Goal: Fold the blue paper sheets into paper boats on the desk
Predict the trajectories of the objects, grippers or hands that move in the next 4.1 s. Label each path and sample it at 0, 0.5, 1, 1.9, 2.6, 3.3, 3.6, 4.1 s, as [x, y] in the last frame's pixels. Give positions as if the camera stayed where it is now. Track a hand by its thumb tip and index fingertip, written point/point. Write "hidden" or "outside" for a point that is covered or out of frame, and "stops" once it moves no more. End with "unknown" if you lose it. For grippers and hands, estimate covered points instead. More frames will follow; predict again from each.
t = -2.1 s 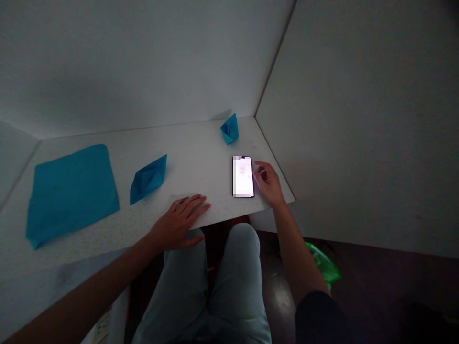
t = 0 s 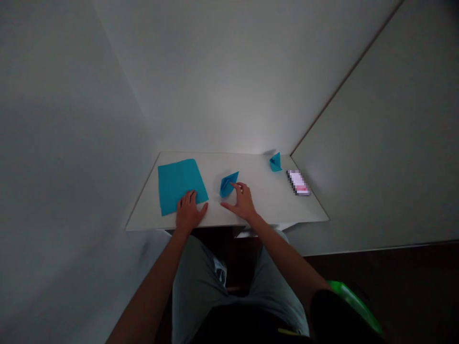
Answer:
long blue paper boat: [229, 184] [250, 182] [264, 171] [264, 171] [264, 171] [247, 182] [235, 196] [241, 201]
flat blue paper sheet: [181, 184] [182, 186] [191, 188] [239, 204] [207, 201] [177, 188] stops
left hand: [206, 203]/[197, 191] [204, 203]/[197, 193] [208, 212]/[204, 199] [224, 237]/[219, 210] [183, 214]/[190, 209] [210, 198]/[205, 189] [231, 193]/[217, 183] [228, 197]/[228, 198]
right hand: [223, 203]/[230, 184] [256, 192]/[253, 190] [263, 206]/[263, 197] [256, 218]/[249, 214] [261, 206]/[258, 195] [253, 197]/[250, 195] [247, 209]/[244, 210] [252, 205]/[246, 203]

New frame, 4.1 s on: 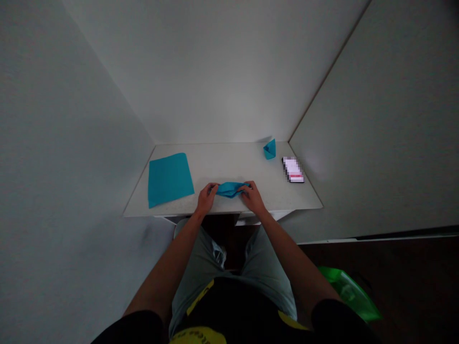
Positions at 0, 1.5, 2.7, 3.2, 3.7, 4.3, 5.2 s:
long blue paper boat: [230, 189] [237, 202] [236, 200] [241, 208] [248, 211] [248, 201] [187, 184]
left hand: [217, 186]/[219, 187] [233, 194]/[235, 191] [228, 190]/[227, 189] [241, 195]/[243, 191] [246, 195]/[247, 197] [212, 179]/[213, 182] unknown
right hand: [243, 193]/[237, 191] [245, 187]/[245, 188] [246, 194]/[246, 191] [247, 196]/[247, 198] [253, 201]/[252, 202] [276, 193]/[272, 193] [264, 193]/[263, 192]

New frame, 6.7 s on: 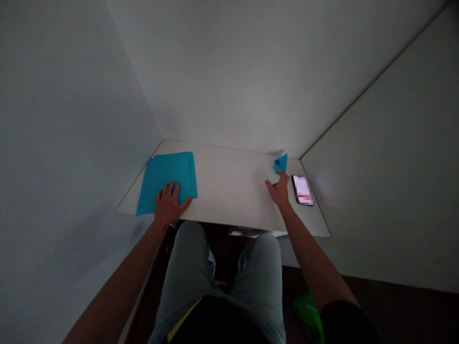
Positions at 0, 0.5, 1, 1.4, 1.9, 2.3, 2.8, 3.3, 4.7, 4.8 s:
small blue paper boat: [280, 164] [259, 170] [249, 193] [249, 194] [245, 195] [239, 200] [237, 195] [239, 194] [241, 196] [242, 197]
left hand: [189, 198]/[180, 184] [180, 207]/[184, 190] [175, 209]/[184, 195] [177, 197]/[184, 194] [204, 205]/[203, 193] [229, 199]/[228, 188] [221, 198]/[223, 196] [228, 203]/[228, 195] [232, 213]/[237, 215] [232, 215]/[238, 217]
right hand: [265, 180]/[275, 171] [265, 179]/[266, 175] [252, 199]/[255, 195] [253, 200]/[255, 195] [250, 202]/[250, 197] [245, 204]/[244, 198] [246, 200]/[246, 192] [247, 199]/[248, 189] [247, 196]/[248, 189] [243, 200]/[247, 192]

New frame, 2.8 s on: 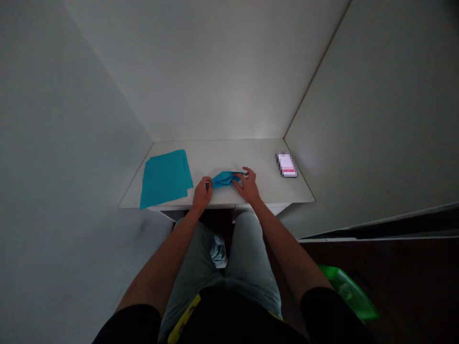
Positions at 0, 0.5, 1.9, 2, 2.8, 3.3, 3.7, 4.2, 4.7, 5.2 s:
small blue paper boat: [225, 179] [226, 178] [228, 180] [228, 180] [228, 183] [228, 179] [229, 184] [231, 179] [234, 191] [233, 189]
left hand: [210, 183]/[212, 181] [218, 186]/[216, 180] [222, 195]/[228, 196] [223, 197]/[229, 197] [227, 186]/[228, 176] [229, 182]/[226, 172] [229, 184]/[225, 176] [227, 181]/[225, 177] [231, 177]/[238, 172] [228, 175]/[233, 173]
right hand: [234, 181]/[233, 175] [235, 181]/[235, 172] [234, 177]/[235, 172] [231, 181]/[235, 175] [233, 185]/[234, 186] [238, 182]/[241, 185] [234, 185]/[236, 178] stops

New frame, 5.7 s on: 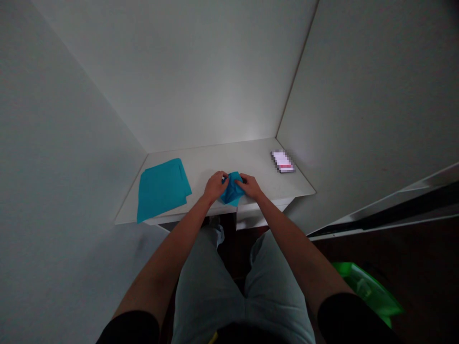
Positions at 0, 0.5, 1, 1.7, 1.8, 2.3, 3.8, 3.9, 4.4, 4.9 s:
small blue paper boat: [232, 189] [231, 184] [231, 182] [224, 172] [226, 171] [226, 171] [222, 175] [218, 174] [153, 172] [164, 187]
left hand: [228, 179]/[228, 178] [216, 163]/[216, 165] [219, 173]/[213, 169] [200, 174]/[202, 178] [201, 174]/[203, 177] [202, 172]/[205, 176] [194, 173]/[196, 177] [188, 173]/[190, 176] [133, 186]/[140, 184] [174, 198]/[181, 204]
right hand: [235, 181]/[234, 181] [235, 180]/[235, 183] [237, 176]/[238, 180] [238, 175]/[241, 181] [240, 173]/[242, 178] [237, 176]/[239, 177] [241, 172]/[241, 173] [241, 172]/[242, 173] [239, 173]/[241, 175] [238, 174]/[241, 177]

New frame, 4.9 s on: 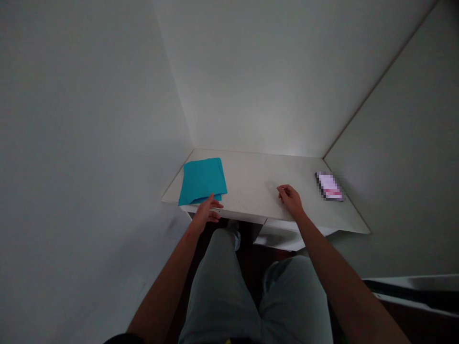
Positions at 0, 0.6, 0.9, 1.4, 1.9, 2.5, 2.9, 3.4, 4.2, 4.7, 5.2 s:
small blue paper boat: [203, 180] [203, 180] [203, 180] [203, 180] [203, 180] [203, 180] [203, 180] [226, 185] [244, 187] [244, 187] [244, 179]
left hand: [212, 192]/[215, 199] [209, 188]/[201, 179] [211, 188]/[202, 179] [214, 189]/[205, 180] [215, 190]/[206, 180] [213, 191]/[205, 180] [216, 192]/[208, 181] [230, 199]/[222, 185] [230, 180]/[223, 183] unknown
right hand: [277, 186]/[278, 189] [276, 186]/[278, 192] [274, 189]/[277, 193] [274, 191]/[277, 194] [272, 195]/[276, 194] [273, 195]/[275, 195] [271, 196]/[271, 198] [263, 197]/[263, 196] [256, 198]/[261, 187] [255, 198]/[261, 186] [258, 194]/[266, 180]

